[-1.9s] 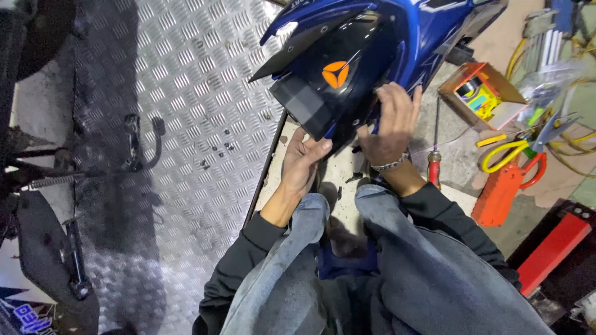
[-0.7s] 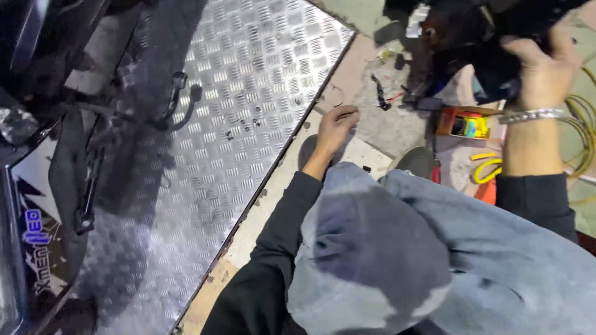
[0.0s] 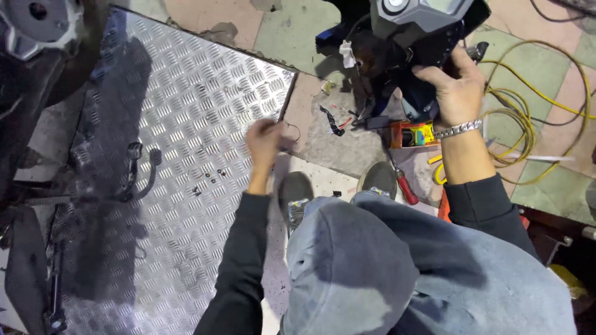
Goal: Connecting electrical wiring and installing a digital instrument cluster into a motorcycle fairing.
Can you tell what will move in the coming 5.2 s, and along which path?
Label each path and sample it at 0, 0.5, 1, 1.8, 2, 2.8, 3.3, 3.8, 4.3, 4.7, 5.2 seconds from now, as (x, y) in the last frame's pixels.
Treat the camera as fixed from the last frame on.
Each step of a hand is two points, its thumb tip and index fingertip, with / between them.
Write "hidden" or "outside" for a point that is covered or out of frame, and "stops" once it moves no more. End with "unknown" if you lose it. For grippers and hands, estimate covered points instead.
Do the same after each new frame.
blue and black motorcycle fairing with instrument cluster: (410, 45) (400, 19) (396, 14) (397, 12) (397, 10) (399, 14) (401, 12) (398, 15) (399, 15) stops
left hand: (280, 127)/(274, 122) (417, 48)/(416, 41) (416, 42)/(409, 54) (417, 41)/(413, 46) (418, 39)/(413, 45) (422, 41)/(414, 46) (426, 41)/(416, 46) (423, 42)/(413, 49) (426, 41)/(417, 45) stops
right hand: (421, 76)/(436, 41) (421, 77)/(436, 40) (416, 78)/(435, 40) (410, 75)/(435, 42) (416, 79)/(435, 41) (411, 74)/(437, 46) (412, 76)/(436, 46) (409, 76)/(432, 47) (406, 76)/(430, 49) (410, 77)/(432, 51) (411, 77)/(433, 49)

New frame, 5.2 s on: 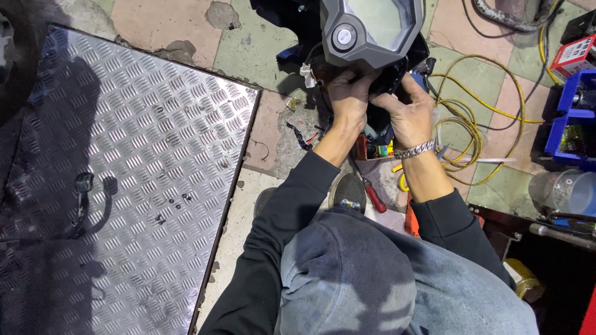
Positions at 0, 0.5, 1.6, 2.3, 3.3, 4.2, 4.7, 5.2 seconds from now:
blue and black motorcycle fairing with instrument cluster: (359, 44) (358, 44) (345, 49) (346, 51) (341, 56) (343, 56) (358, 55) (362, 53)
left hand: (379, 67)/(372, 71) (379, 67)/(373, 72) (366, 78)/(366, 81) (369, 77)/(369, 77) (370, 79)/(369, 83) stops
right hand: (371, 101)/(388, 75) (371, 100)/(387, 76) (395, 76)/(396, 46) (396, 74)/(400, 44) (393, 66)/(380, 66) (395, 84)/(387, 80) (388, 103)/(387, 85) (388, 102)/(389, 90)

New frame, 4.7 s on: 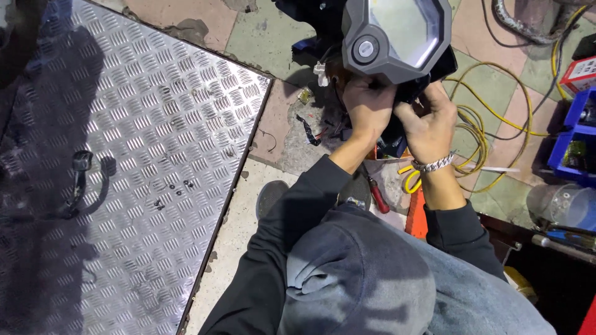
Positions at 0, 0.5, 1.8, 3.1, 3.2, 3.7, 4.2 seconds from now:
left hand: (392, 79)/(393, 89) (390, 79)/(388, 87) (393, 82)/(393, 80) (394, 76)/(390, 76) (391, 77)/(388, 77) (393, 80)/(392, 80) (395, 79)/(396, 77)

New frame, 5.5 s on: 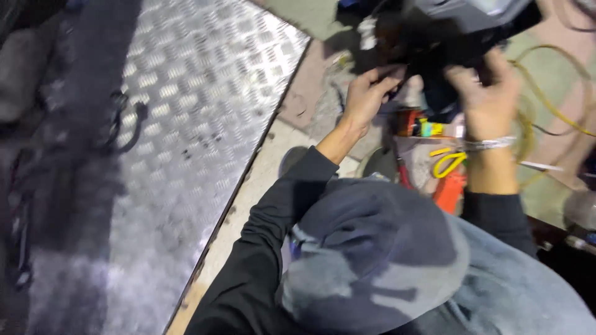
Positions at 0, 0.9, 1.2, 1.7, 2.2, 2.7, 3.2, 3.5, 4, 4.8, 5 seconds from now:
blue and black motorcycle fairing with instrument cluster: (442, 37) (467, 17) (467, 17) (467, 17) (421, 3) (457, 6) (455, 6) (473, 11) (497, 12) (475, 14) (475, 15)
small dark screw: hidden (212, 119) (270, 114) (595, 81) outside outside outside outside outside outside outside
left hand: (397, 77)/(403, 72) (211, 120)/(211, 120) (343, 95)/(338, 76) (461, 72)/(468, 52) (415, 53)/(419, 36) (457, 55)/(448, 55) (447, 56)/(439, 52) (467, 62)/(475, 49) (504, 70)/(505, 59) (459, 71)/(460, 57) (458, 70)/(457, 57)
right hand: (452, 75)/(462, 48) (445, 88)/(452, 73) (444, 83)/(449, 71) (451, 77)/(460, 56) (477, 54)/(481, 41) (491, 40)/(490, 29) (499, 26)/(507, 16) (496, 32)/(506, 19) (500, 40)/(509, 28) (491, 47)/(498, 40) (491, 50)/(498, 42)

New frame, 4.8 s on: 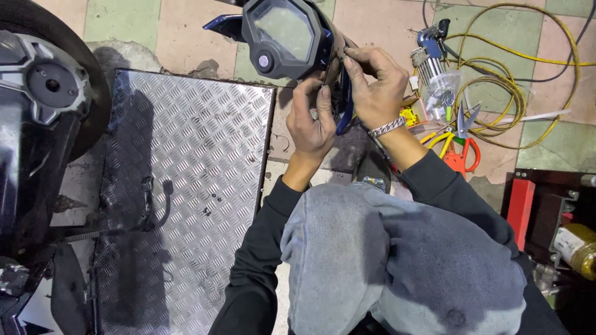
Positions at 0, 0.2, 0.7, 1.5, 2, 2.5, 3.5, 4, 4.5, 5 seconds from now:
blue and black motorcycle fairing with instrument cluster: (298, 58) (298, 58) (301, 55) (300, 56) (295, 58) (292, 63) (294, 62) (288, 63) (285, 52) (283, 55)
left hand: (325, 90)/(318, 82) (324, 90)/(318, 82) (334, 91)/(330, 87) (344, 96)/(338, 81) (343, 101)/(339, 92) (335, 100)/(330, 91) (333, 71)/(338, 71) (338, 84)/(332, 80) (339, 66)/(334, 63) (341, 63)/(337, 64)
right hand: (347, 61)/(349, 55) (349, 64)/(349, 56) (353, 56)/(358, 55) (355, 53)/(359, 52) (354, 54)/(358, 55) (359, 61)/(359, 56) (337, 86)/(334, 63) (340, 90)/(345, 63) (338, 88)/(340, 70) (339, 88)/(337, 71)

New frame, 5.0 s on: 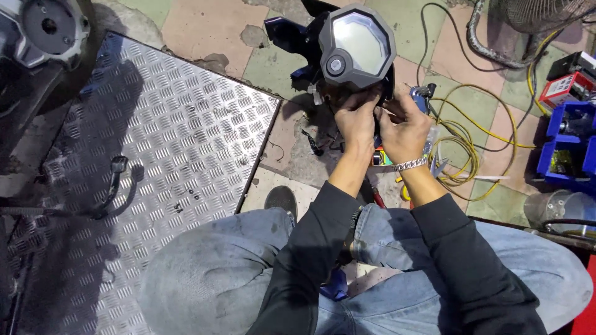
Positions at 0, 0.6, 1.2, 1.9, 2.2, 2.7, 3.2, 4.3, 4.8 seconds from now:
blue and black motorcycle fairing with instrument cluster: (346, 67) (349, 69) (348, 68) (346, 68) (345, 68) (348, 68) (352, 62) (361, 120) (340, 143)
left hand: (380, 92)/(374, 92) (381, 91)/(376, 88) (381, 92)/(375, 87) (380, 93)/(375, 90) (378, 92)/(374, 89) (357, 114)/(352, 101) (291, 28)/(292, 4) (351, 211)/(350, 187) (350, 233)/(351, 217)
right hand: (381, 110)/(388, 95) (381, 110)/(388, 95) (381, 109)/(388, 95) (380, 110)/(388, 97) (380, 109)/(387, 95) (379, 108)/(389, 93) (372, 135)/(392, 111) (335, 149)/(339, 134) (320, 196)/(320, 162)

